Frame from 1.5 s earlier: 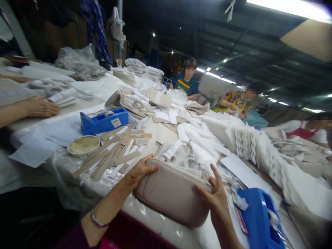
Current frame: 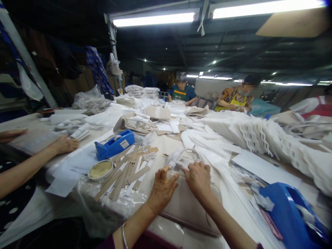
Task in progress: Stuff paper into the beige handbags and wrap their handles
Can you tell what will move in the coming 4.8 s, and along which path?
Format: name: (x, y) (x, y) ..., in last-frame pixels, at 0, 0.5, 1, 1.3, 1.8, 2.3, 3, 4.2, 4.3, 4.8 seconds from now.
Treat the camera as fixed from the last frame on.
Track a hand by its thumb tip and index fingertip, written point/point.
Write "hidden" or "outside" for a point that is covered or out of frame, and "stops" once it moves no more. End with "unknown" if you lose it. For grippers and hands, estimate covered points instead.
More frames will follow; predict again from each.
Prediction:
beige handbag: (186, 202) (188, 200) (186, 200) (188, 199) (180, 199) (186, 198) (185, 198) (184, 181) (187, 173) hidden
left hand: (175, 184)/(179, 176) (176, 184)/(182, 178) (181, 187)/(189, 181) (188, 187)/(194, 182) (195, 189)/(192, 177) (191, 187)/(193, 180) (192, 186)/(191, 183) (195, 185)/(194, 182) (194, 184)/(196, 183) unknown
right hand: (187, 170)/(191, 172) (183, 162)/(180, 159) (193, 190)/(185, 186) (197, 192)/(189, 189) (202, 195)/(193, 187) (204, 195)/(195, 187) (198, 191)/(193, 189) (180, 146)/(177, 148) (172, 134)/(169, 136) unknown

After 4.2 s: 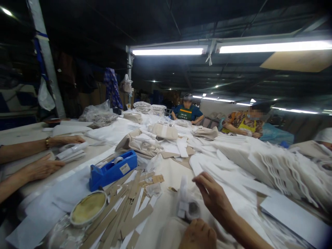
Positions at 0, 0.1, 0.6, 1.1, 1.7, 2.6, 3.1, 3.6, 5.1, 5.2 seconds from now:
beige handbag: (200, 234) (202, 216) hidden hidden outside outside outside outside outside outside
white paper strip: hidden hidden hidden (171, 139) outside hidden hidden hidden hidden hidden
right hand: (197, 183)/(192, 185) (184, 161)/(180, 163) unknown

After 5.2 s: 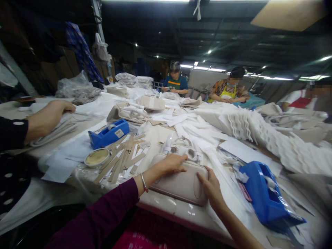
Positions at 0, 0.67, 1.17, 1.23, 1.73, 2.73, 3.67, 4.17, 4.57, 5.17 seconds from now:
beige handbag: (179, 180) (168, 177) (170, 177) (171, 179) (170, 179) (171, 174) stops
brown hang tag with string: hidden hidden hidden hidden hidden (139, 143) (159, 118) (189, 128) (190, 130) (184, 128)
left hand: (185, 172)/(187, 161) (176, 162)/(176, 163) (177, 140)/(181, 138) (177, 138)/(181, 136) (173, 136)/(173, 135) (179, 141)/(180, 140) (178, 137)/(179, 138) (180, 122)/(185, 124) (181, 123)/(179, 126) (180, 121)/(178, 124)
right hand: (200, 172)/(204, 166) (179, 173)/(175, 157) (177, 171)/(172, 158) (178, 172)/(173, 158) (178, 173)/(173, 158) (143, 140)/(139, 142) (159, 112)/(162, 111) (186, 121)/(188, 120) (184, 124)/(187, 124) (188, 130)/(184, 119)

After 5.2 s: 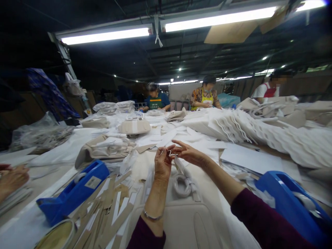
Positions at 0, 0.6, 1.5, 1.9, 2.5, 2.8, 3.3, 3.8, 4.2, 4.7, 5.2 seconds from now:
brown hang tag with string: (174, 155) (173, 155) (175, 162) (176, 165) (176, 165) (175, 163) (176, 160) (173, 160) (172, 161) (172, 163) (173, 158)
left hand: (166, 148)/(166, 151) (166, 149)/(165, 143) (176, 163)/(174, 168) (176, 168)/(176, 167) (176, 171)/(176, 172) (175, 169)/(176, 170) (172, 160)/(174, 163) (166, 158)/(166, 161) (166, 157)/(167, 161) (165, 157)/(166, 156) (170, 153)/(170, 156)
right hand: (180, 157)/(172, 142) (174, 145)/(170, 153) (179, 145)/(181, 145) (178, 165)/(177, 166) (180, 166)/(177, 167) (177, 162)/(176, 162) (182, 160)/(177, 159) (172, 158)/(176, 160) (172, 161)/(173, 161) stops

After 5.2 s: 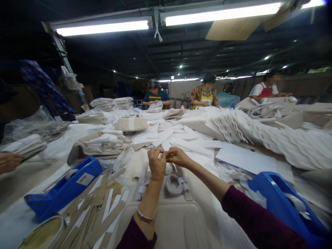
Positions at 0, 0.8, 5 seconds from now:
left hand: (164, 151)/(164, 155) (169, 162)/(174, 160) unknown
right hand: (165, 162)/(166, 161) (180, 166)/(180, 170) (252, 220)/(230, 195)

